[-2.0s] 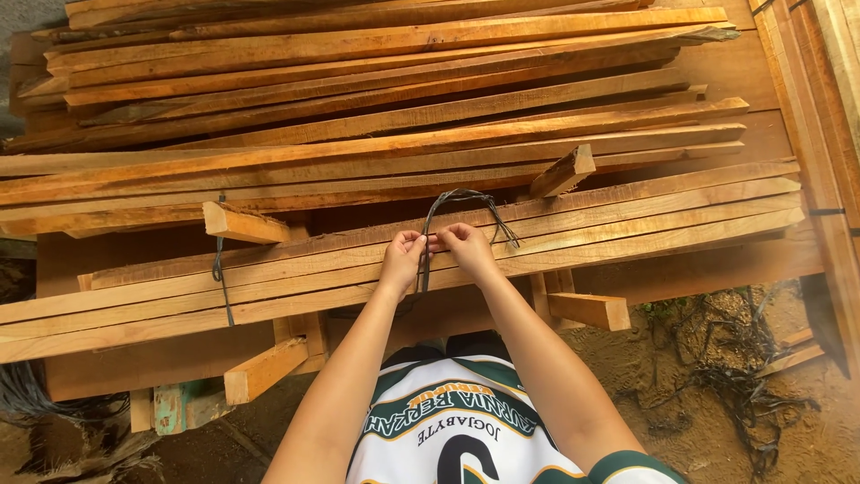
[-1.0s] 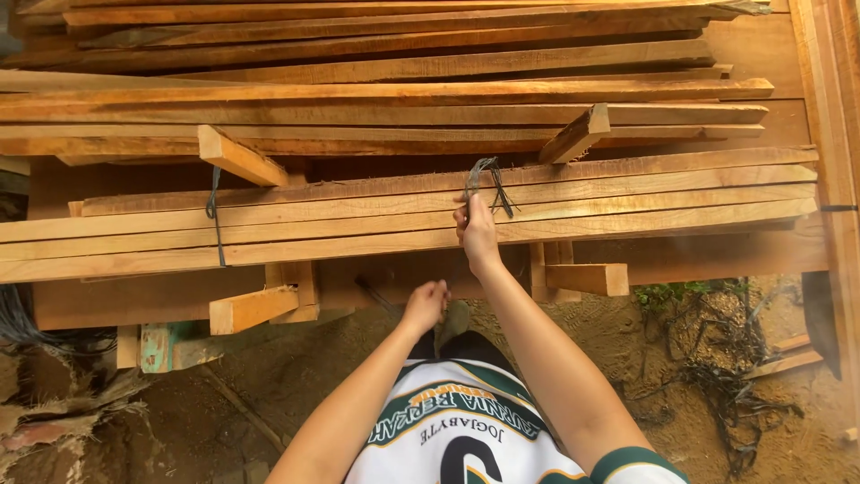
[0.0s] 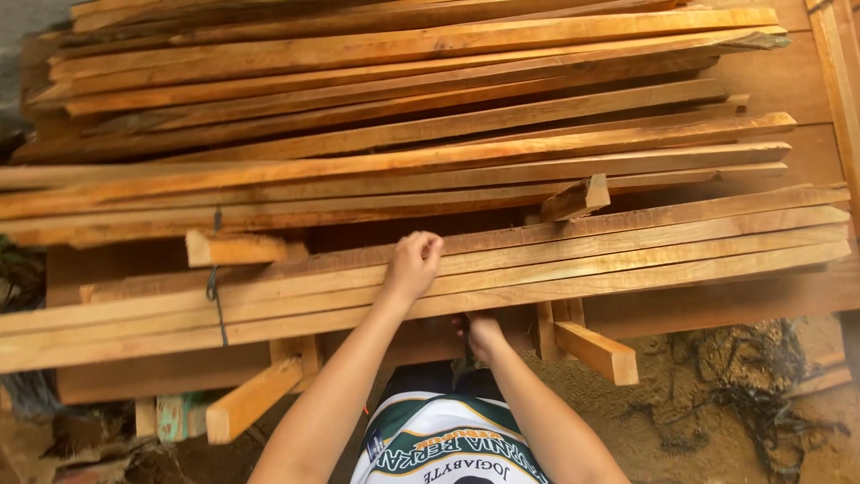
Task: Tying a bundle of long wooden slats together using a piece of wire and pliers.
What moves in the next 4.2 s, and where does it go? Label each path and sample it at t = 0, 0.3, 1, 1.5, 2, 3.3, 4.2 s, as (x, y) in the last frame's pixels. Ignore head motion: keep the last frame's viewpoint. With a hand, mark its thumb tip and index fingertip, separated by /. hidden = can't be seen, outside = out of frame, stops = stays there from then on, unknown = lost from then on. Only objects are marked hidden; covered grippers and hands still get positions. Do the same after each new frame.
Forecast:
black tying wire: (465, 336) (460, 350) (462, 338) (473, 281) (484, 230) (496, 195) (494, 245)
left hand: (438, 245)/(441, 246) (457, 229)/(447, 245) (449, 232)/(438, 243) (478, 238)/(465, 253) (494, 237)/(487, 234) (495, 205)/(503, 227) (498, 213)/(505, 229)
right hand: (467, 305)/(461, 306) (473, 307)/(465, 302) (495, 303)/(478, 292) (510, 292)/(490, 282) (507, 298)/(492, 290) (516, 311)/(518, 323) (489, 273)/(493, 262)

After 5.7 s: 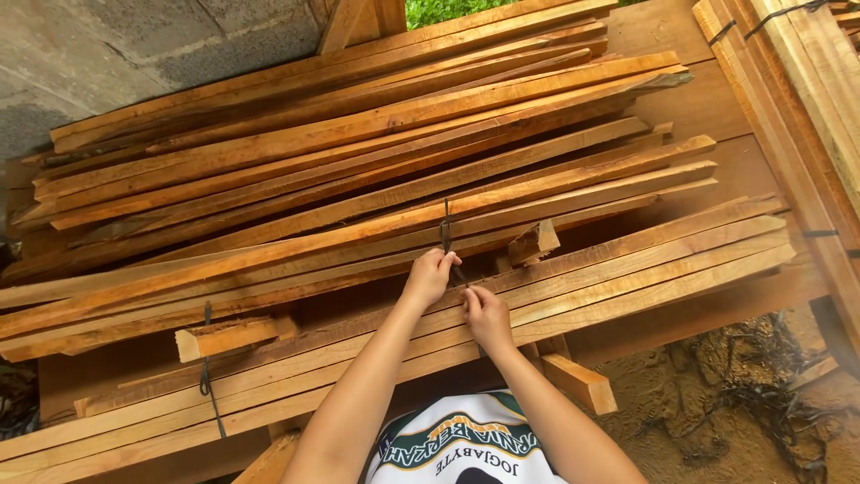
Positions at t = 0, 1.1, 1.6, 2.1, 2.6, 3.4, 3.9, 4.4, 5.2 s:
black tying wire: (458, 273) (453, 267) (458, 278) (461, 289) (462, 289) (461, 292) (460, 276) (466, 285) (467, 293)
left hand: (453, 255)/(460, 266) (467, 274)/(466, 280) (426, 250)/(422, 249) (455, 261)/(458, 272) (443, 252)/(451, 267) (463, 260)/(464, 263) (448, 233)/(465, 251) (460, 264)/(461, 276) (453, 261)/(460, 265)
right hand: (467, 293)/(458, 295) (460, 286)/(454, 289) (458, 278)/(452, 293) (459, 274)/(451, 284) (462, 272)/(454, 280) (459, 264)/(451, 273) (464, 266)/(456, 262) stops

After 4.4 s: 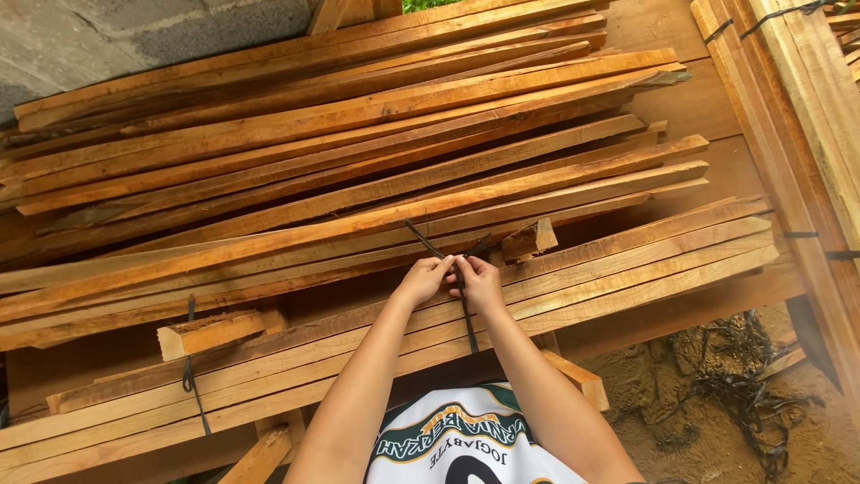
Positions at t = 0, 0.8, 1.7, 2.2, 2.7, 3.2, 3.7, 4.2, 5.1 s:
black tying wire: (460, 281) (460, 289) (448, 274) (451, 260) (461, 265) (456, 263) (457, 262) (461, 256) (472, 287)
left hand: (454, 260)/(454, 272) (446, 256)/(452, 260) (446, 256)/(444, 259) (437, 263)/(439, 264) (458, 286)/(434, 294) (444, 276)/(436, 284) (454, 250)/(449, 258) (453, 278)/(448, 269) (471, 266)/(480, 282)
right hand: (460, 258)/(453, 260) (460, 257)/(454, 258) (450, 277)/(458, 265) (456, 267)/(456, 263) (462, 267)/(459, 262) (463, 264)/(463, 259) (454, 273)/(455, 268) (446, 253)/(450, 265) (456, 203)/(475, 200)

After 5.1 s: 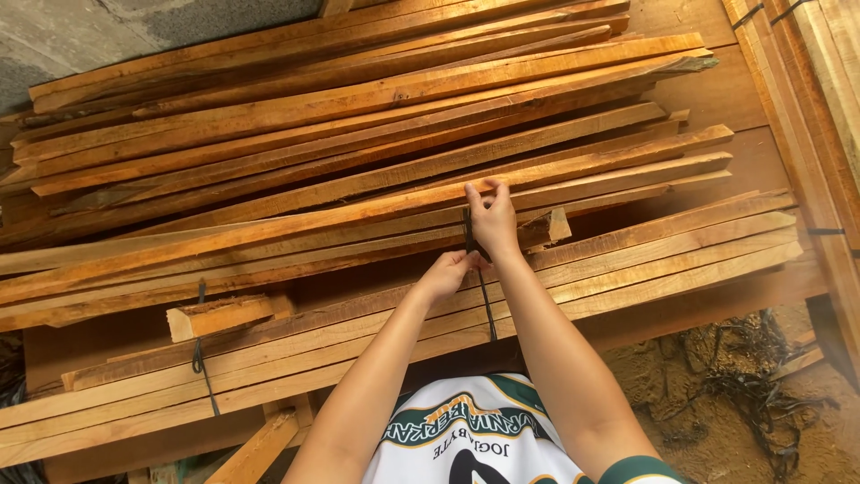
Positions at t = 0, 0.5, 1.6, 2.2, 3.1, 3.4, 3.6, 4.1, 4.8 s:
black tying wire: (480, 273) (479, 274) (478, 272) (494, 265) (488, 272) (481, 278) (481, 262) (470, 249) (470, 258)
left hand: (480, 252)/(488, 268) (475, 244)/(486, 257) (471, 247)/(483, 258) (465, 243)/(473, 254) (477, 235)/(476, 253) (475, 243)/(477, 263) (473, 243)/(486, 256) (480, 253)/(470, 268) (473, 252)/(470, 261)
right hand: (466, 186)/(485, 184) (478, 289)/(474, 283) (480, 291)/(493, 285) (493, 274)/(481, 277) (480, 217)/(476, 220) (478, 208)/(485, 210) (483, 274)/(480, 270) (467, 272)/(465, 267) (470, 262)/(464, 275)

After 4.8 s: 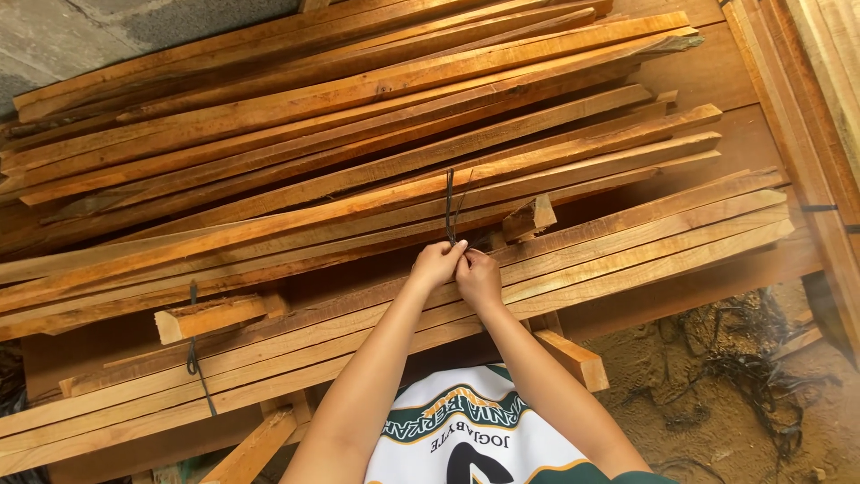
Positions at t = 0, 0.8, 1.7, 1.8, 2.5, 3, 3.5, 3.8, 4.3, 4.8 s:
black tying wire: (461, 250) (466, 262) (454, 258) (456, 256) (454, 267) (454, 265) (456, 260) (459, 252) (455, 264) (457, 269)
left hand: (464, 244)/(462, 253) (460, 257)/(460, 256) (456, 259)/(456, 260) (455, 260)/(455, 261) (455, 257)/(454, 257) (460, 256)/(455, 258) (452, 252)/(448, 264) (458, 242)/(455, 259) (446, 238)/(452, 249) (456, 269)/(452, 268)
right hand: (460, 254)/(454, 268) (473, 241)/(463, 249) (464, 267)/(461, 263) (466, 270)/(462, 266) (462, 278)/(456, 276) (459, 274)/(454, 272) (463, 264)/(453, 254) (462, 254)/(456, 261) (461, 285)/(459, 285) (461, 283)/(461, 286)

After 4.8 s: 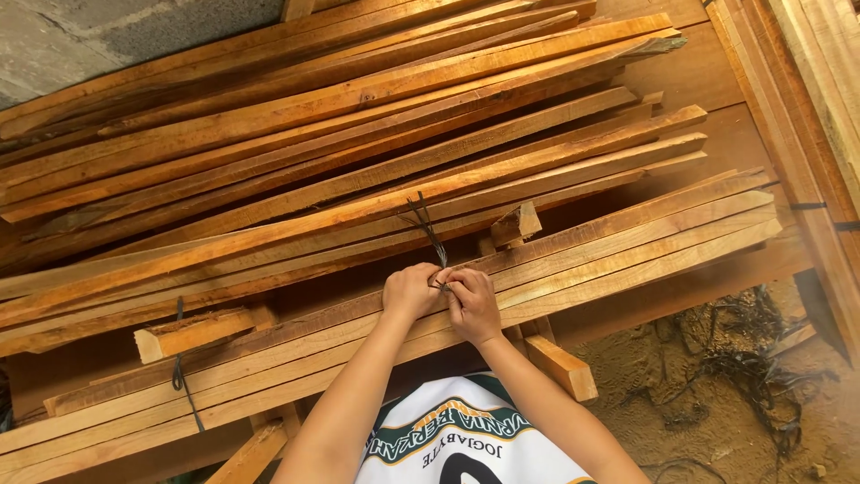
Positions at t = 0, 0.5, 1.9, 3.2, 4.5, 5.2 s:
black tying wire: (442, 276) (441, 278) (443, 271) (437, 255) stops
left hand: (441, 275)/(438, 274) (440, 274)/(434, 286) (449, 248)/(448, 266) (423, 241)/(432, 246) (421, 235)/(430, 241) (414, 245)/(423, 249)
right hand: (447, 289)/(446, 293) (443, 289)/(450, 293) (442, 283)/(448, 286) (444, 257)/(434, 261) (446, 248)/(440, 254) (440, 257)/(442, 254)

